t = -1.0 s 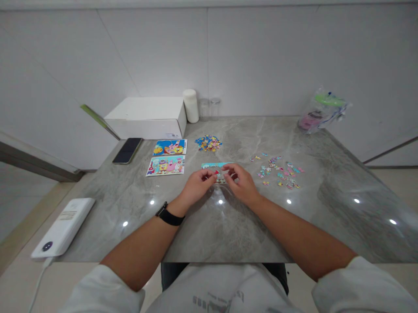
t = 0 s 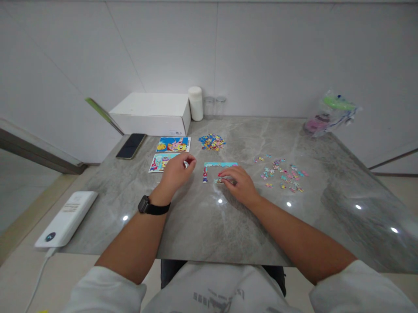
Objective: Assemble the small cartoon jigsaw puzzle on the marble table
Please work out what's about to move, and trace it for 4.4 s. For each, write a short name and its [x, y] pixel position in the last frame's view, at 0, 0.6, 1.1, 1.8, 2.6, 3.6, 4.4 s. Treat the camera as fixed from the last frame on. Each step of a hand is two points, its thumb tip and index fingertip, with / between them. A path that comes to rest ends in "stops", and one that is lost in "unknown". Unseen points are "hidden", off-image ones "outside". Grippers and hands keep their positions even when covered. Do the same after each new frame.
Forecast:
left hand: [195, 163]/[195, 163] [203, 181]/[208, 176] [203, 182]/[208, 180] [204, 183]/[207, 181] [204, 181]/[210, 180] [204, 181]/[209, 180] [206, 182]/[209, 174]
right hand: [221, 179]/[219, 178] [212, 179]/[210, 178] [210, 182]/[208, 182] [211, 182]/[208, 181] [218, 182]/[215, 180] [214, 184]/[212, 184] [237, 174]/[232, 172]

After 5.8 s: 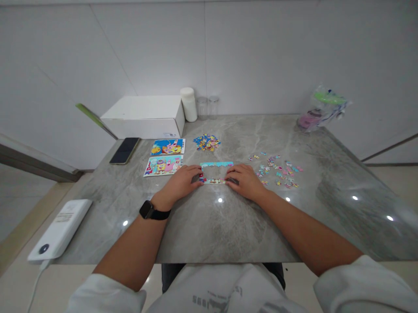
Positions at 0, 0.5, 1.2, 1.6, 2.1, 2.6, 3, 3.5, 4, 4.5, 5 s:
left hand: [202, 183]/[204, 175] [203, 172]/[198, 179] [205, 172]/[200, 182] [207, 171]/[201, 182] [208, 174]/[201, 183] [209, 175]/[205, 181] [209, 175]/[205, 182] [210, 176]/[205, 183] [210, 176]/[205, 183] [222, 175]/[219, 174] [248, 163]/[249, 156]
right hand: [227, 182]/[224, 180] [241, 166]/[238, 165] [314, 153]/[309, 151] [307, 162]/[304, 160] [298, 170]/[294, 169] [292, 167]/[289, 166] [291, 164]/[285, 161] [287, 164]/[280, 157] [280, 166]/[270, 159] [279, 166]/[270, 158] [272, 167]/[267, 162]

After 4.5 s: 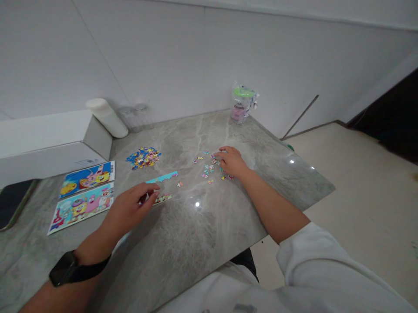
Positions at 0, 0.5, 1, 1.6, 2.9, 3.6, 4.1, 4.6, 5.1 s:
pale pink and blue puzzle piece: hidden hidden [215, 158] [215, 157] [161, 176] [173, 174] [173, 179] stops
left hand: [158, 194]/[159, 191] [189, 168]/[189, 161] [213, 164]/[211, 160] [210, 159]/[209, 160] [163, 176]/[164, 178] [178, 193]/[181, 189] [179, 193]/[180, 190] [178, 192]/[181, 190] [177, 191]/[178, 188]
right hand: [222, 161]/[213, 155] [216, 163]/[212, 160] [223, 159]/[215, 158] [223, 160]/[216, 161] [167, 175]/[167, 173] [177, 174]/[176, 175] [179, 179]/[177, 179] [182, 170]/[178, 168] [180, 175]/[180, 176]

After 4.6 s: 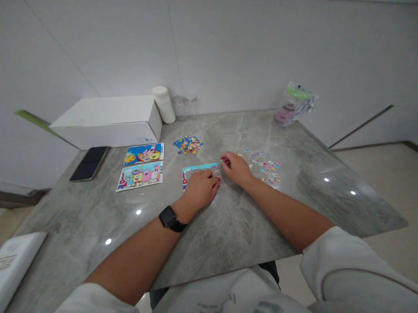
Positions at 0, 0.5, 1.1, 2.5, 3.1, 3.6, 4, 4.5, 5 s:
left hand: [219, 183]/[220, 181] [218, 182]/[217, 179] [218, 181]/[218, 176] [218, 181]/[218, 173] [218, 180]/[217, 173] [218, 180]/[218, 172] [222, 181]/[217, 185] [226, 188]/[216, 195] [225, 188]/[215, 196]
right hand: [223, 163]/[219, 160] [220, 167]/[219, 168] [222, 169]/[221, 170] [219, 171]/[218, 169] [219, 170]/[218, 170] [219, 171]/[217, 170] [241, 143]/[236, 143] [276, 150]/[272, 150] [276, 159]/[273, 158]

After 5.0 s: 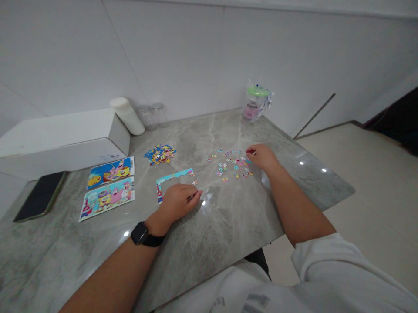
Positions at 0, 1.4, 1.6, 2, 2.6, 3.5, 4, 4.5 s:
light blue puzzle piece: hidden [220, 153] [193, 161] [181, 172] [183, 172] [219, 158] hidden hidden
left hand: [200, 192]/[192, 202] [147, 162]/[158, 167] [154, 161]/[161, 166] [178, 170]/[179, 172] [179, 173]/[180, 176] [188, 179]/[189, 182] [193, 185]/[196, 186] [194, 185]/[196, 186]
right hand: [248, 155]/[245, 154] [218, 157]/[219, 155] [193, 164]/[195, 160] [182, 173]/[184, 170] [185, 172]/[184, 169] [222, 156]/[220, 156] [228, 165]/[225, 164] [229, 168]/[226, 166]

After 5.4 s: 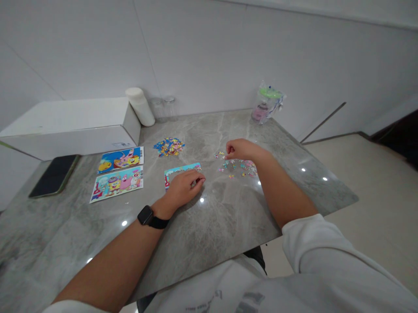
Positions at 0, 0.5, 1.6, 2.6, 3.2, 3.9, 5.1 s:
multicolored puzzle edge piece: hidden hidden [249, 165] [245, 162] [198, 161] [192, 175] [193, 184]
left hand: [203, 181]/[205, 182] [206, 184]/[208, 185] [247, 195]/[248, 183] [252, 196]/[250, 192] [185, 169]/[186, 171] [189, 178]/[190, 180] [189, 184]/[188, 182]
right hand: [227, 159]/[228, 156] [249, 162]/[247, 162] [251, 167]/[250, 167] [246, 165]/[244, 164] [198, 160]/[201, 159] [193, 174]/[193, 174] [198, 182]/[196, 181]

